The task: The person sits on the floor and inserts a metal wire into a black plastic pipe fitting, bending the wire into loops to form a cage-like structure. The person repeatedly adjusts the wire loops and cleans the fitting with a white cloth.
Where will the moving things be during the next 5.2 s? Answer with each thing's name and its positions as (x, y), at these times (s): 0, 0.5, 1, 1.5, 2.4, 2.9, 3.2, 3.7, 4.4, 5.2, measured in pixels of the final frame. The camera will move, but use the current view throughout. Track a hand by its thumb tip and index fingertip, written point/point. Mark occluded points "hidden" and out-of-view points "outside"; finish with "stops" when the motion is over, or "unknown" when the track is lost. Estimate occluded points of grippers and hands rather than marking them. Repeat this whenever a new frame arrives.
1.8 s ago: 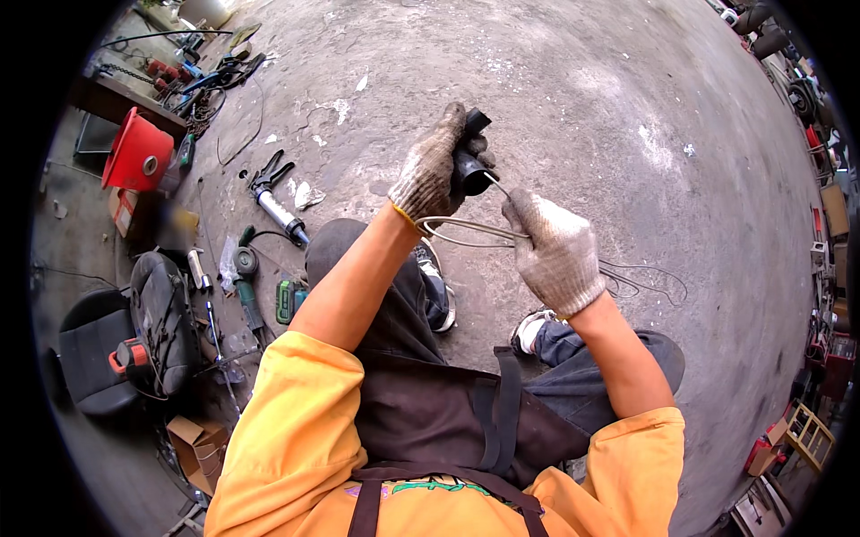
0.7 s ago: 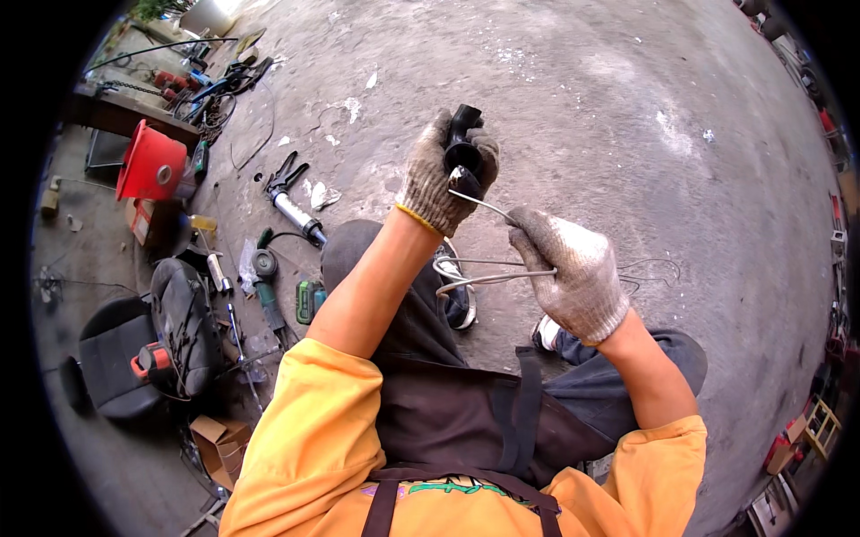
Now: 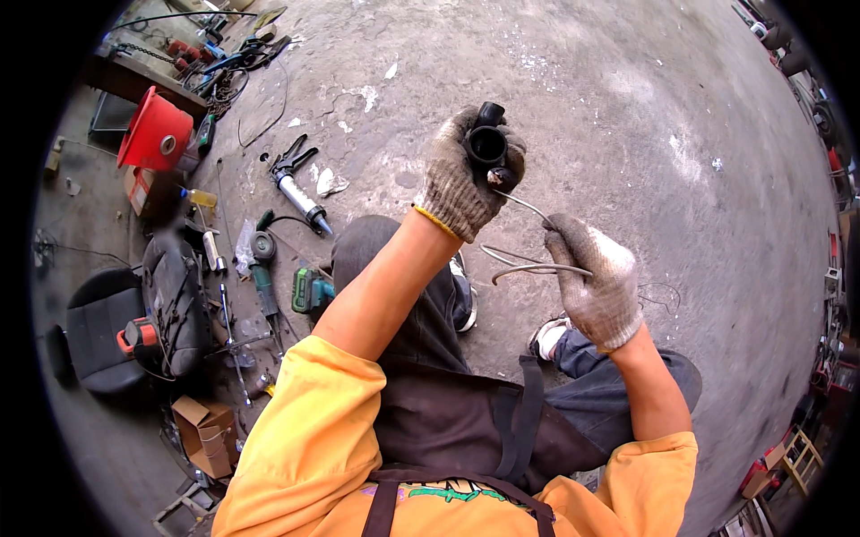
black plastic pipe fitting: (486, 137) (491, 140) (454, 124) (515, 190) (549, 208) (569, 168) (557, 159) (570, 194) (554, 149) (622, 123)
looped metal wire: (548, 258) (559, 261) (556, 275) (666, 251) (630, 241) (647, 238) (637, 228) (642, 239) (613, 231) (653, 220)
left hand: (475, 109)/(497, 116) (474, 110)/(500, 124) (449, 97)/(473, 104) (545, 151)/(556, 167) (568, 183)/(573, 208) (561, 125)/(594, 148) (565, 165)/(581, 129) (575, 126)/(599, 172) (538, 110)/(568, 135) (638, 148)/(633, 100)
right hand: (552, 245)/(553, 223) (561, 251)/(558, 231) (566, 250)/(564, 231) (638, 239)/(633, 221) (606, 228)/(598, 235) (622, 204)/(610, 216) (616, 205)/(606, 204) (610, 220)/(601, 225) (595, 204)/(586, 201) (642, 181)/(628, 172)

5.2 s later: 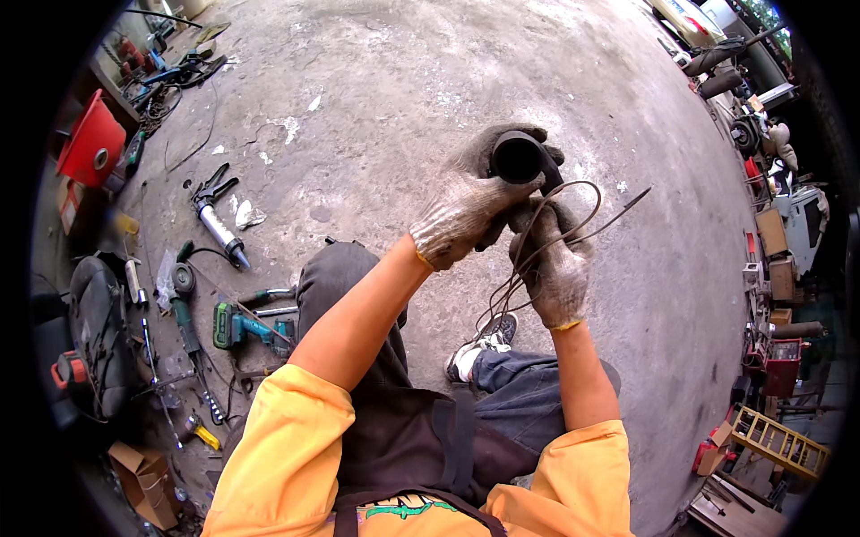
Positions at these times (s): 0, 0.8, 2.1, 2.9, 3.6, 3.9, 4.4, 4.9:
black plastic pipe fitting: (523, 158) (483, 182) (475, 160) (456, 140) (437, 128) (453, 134) (459, 157) (461, 170)
looped metal wire: (551, 239) (557, 253) (494, 234) (567, 237) (524, 234) (506, 238) (494, 239) (474, 257)
left hand: (535, 179)/(534, 138) (498, 181)/(506, 143) (477, 148)/(475, 165) (470, 157)/(475, 160) (439, 136)/(451, 150) (451, 128)/(462, 149) (462, 146)/(457, 166) (457, 144)/(452, 161)
right hand: (540, 207)/(528, 200) (534, 222)/(513, 235) (506, 218)/(508, 201) (544, 221)/(531, 226) (528, 230)/(526, 217) (530, 233)/(532, 216) (522, 245)/(522, 231) (502, 243)/(510, 237)

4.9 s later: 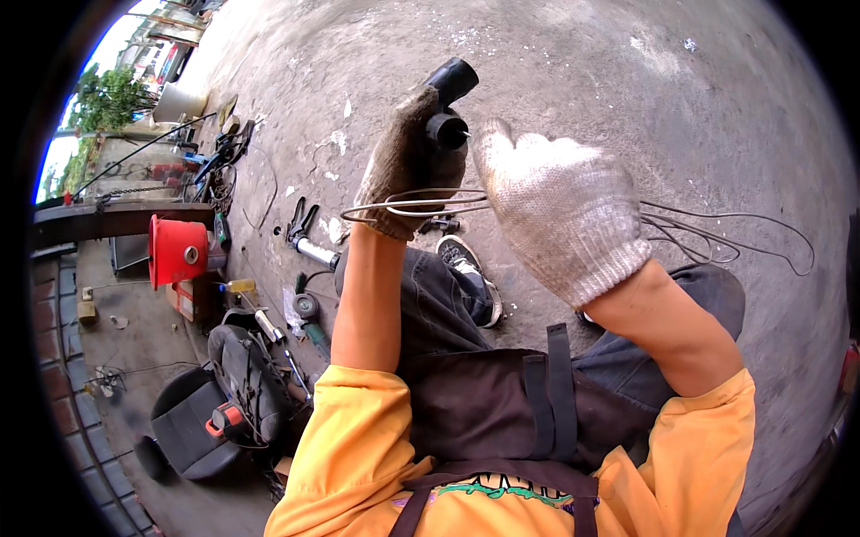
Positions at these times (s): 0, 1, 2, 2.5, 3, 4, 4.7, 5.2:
black plastic pipe fitting: (447, 107) (429, 107) (401, 112) (395, 113) (392, 117) (380, 117) (419, 112) (430, 114)
looped metal wire: (477, 201) (486, 200) (470, 188) (474, 171) (474, 192) (534, 151) (498, 196) (498, 180)
left hand: (422, 86)/(434, 104) (421, 102)/(432, 114) (392, 108)/(414, 128) (398, 107)/(410, 126) (408, 111)/(421, 123) (410, 125)/(422, 136) (430, 119)/(435, 128) (437, 119)/(447, 123)
right hand: (507, 170)/(514, 157) (519, 177)/(519, 171) (503, 172)/(499, 157) (508, 168)/(504, 155) (490, 179)/(481, 155) (485, 163)/(482, 166) (509, 172)/(508, 164) (514, 164)/(500, 143)

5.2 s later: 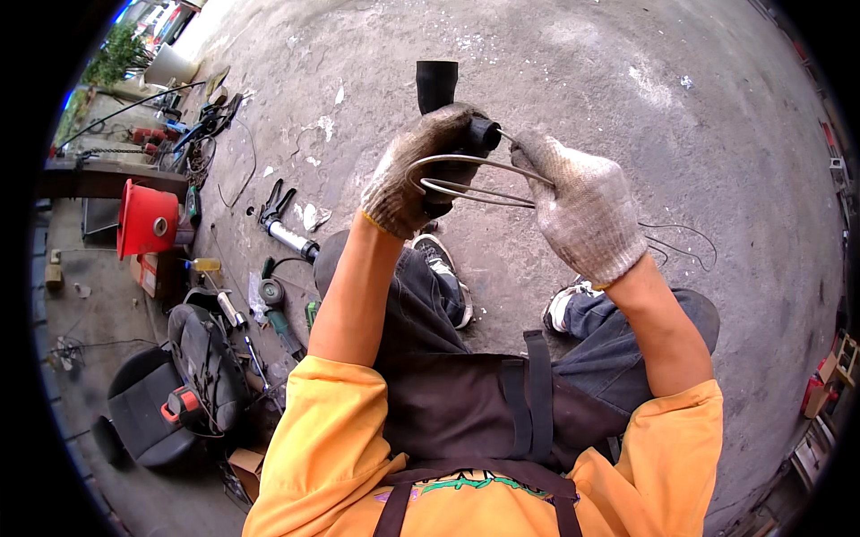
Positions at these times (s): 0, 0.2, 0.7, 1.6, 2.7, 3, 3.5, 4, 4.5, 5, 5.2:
black plastic pipe fitting: (449, 110) (445, 114) (443, 119) (436, 129) (468, 140) (480, 165) (439, 115) stops
looped metal wire: (511, 184) (532, 176) (511, 202) (539, 199) (580, 186) (576, 184) (548, 182) (573, 178) (538, 189) (516, 210) (526, 175)
left hand: (455, 116)/(464, 122) (465, 132)/(460, 140) (444, 108)/(459, 133) (455, 159)/(460, 155) (498, 161)/(495, 126) (494, 176)/(502, 142) (481, 143)/(478, 143) (478, 136)/(483, 140) (475, 144)/(488, 131) (466, 111)/(477, 138) (481, 134)/(488, 137)
right hand: (528, 171)/(518, 149) (519, 172)/(513, 162) (510, 184)/(508, 167) (509, 186)/(503, 184) (544, 169)/(537, 179) (529, 190)/(521, 193) (516, 174)/(514, 170) (534, 167)/(528, 166) (513, 178)/(506, 167) (534, 178)/(519, 152) (513, 175)/(508, 160)

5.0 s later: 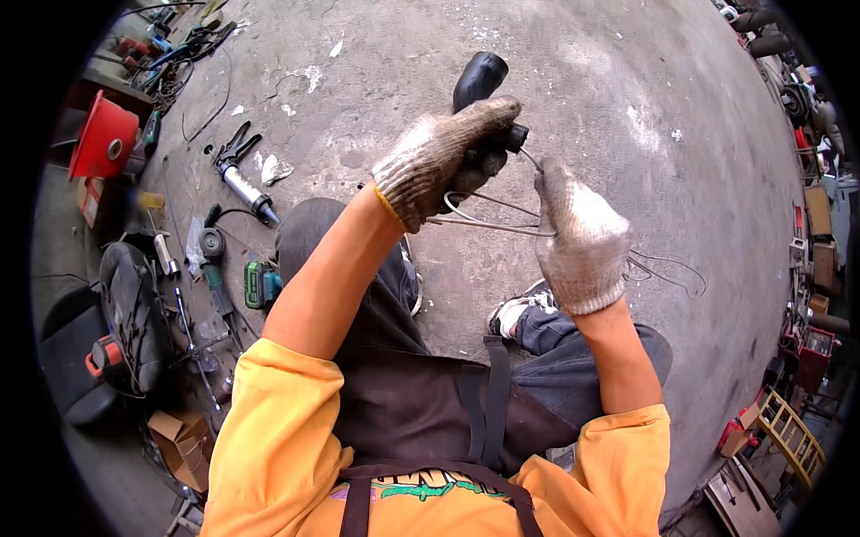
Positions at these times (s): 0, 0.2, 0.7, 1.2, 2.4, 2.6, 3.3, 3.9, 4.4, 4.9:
black plastic pipe fitting: (482, 102) (487, 106) (476, 117) (497, 117) (486, 100) (470, 100) (487, 114) (480, 130) stops
looped metal wire: (524, 222) (548, 191) (592, 205) (524, 210) (524, 205) (537, 182) (568, 207) (567, 220) (600, 235) (531, 247)
left hand: (512, 110)/(510, 139) (527, 139)/(522, 142) (519, 157)/(516, 141) (518, 116)/(512, 144) (508, 103)/(520, 124) (504, 129)/(509, 130) (520, 154)/(513, 156) (523, 172)/(518, 158) (512, 170)/(514, 173) (484, 80)/(499, 139)
right hand: (549, 195)/(546, 167) (535, 187)/(532, 171) (553, 194)/(544, 193) (546, 188)/(541, 159) (547, 179)/(545, 154) (545, 182)/(542, 162) (535, 188)/(521, 182) (535, 204)/(527, 209) (554, 217)/(542, 212) (550, 213)/(545, 182)

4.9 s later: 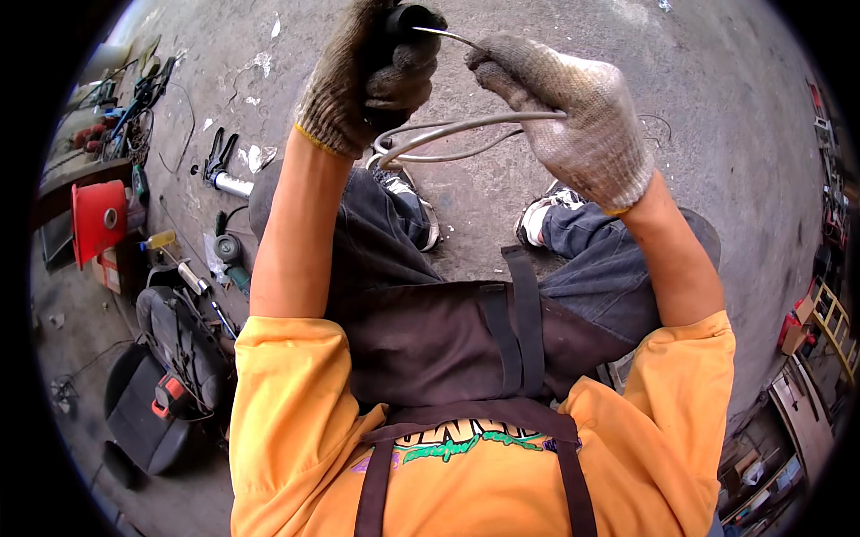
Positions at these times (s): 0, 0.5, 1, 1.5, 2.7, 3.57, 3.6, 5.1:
black plastic pipe fitting: (400, 24) (446, 35) (461, 35) (441, 50) hidden hidden hidden (363, 10)
looped metal wire: (497, 128) (495, 96) (591, 101) (488, 99) (503, 80) (574, 106) (575, 106) (619, 65)
left hand: outside/(413, 26) outside/(446, 15) (448, 13)/(467, 34) outside/(455, 33) outside/(459, 22) outside/(451, 23) outside/(453, 22) (424, 18)/(419, 0)
right hand: (508, 82)/(485, 48) (498, 65)/(494, 45) (532, 86)/(509, 67) (514, 69)/(487, 41) (507, 46)/(501, 28) (508, 53)/(515, 53) (511, 54)/(519, 55) (572, 42)/(556, 60)

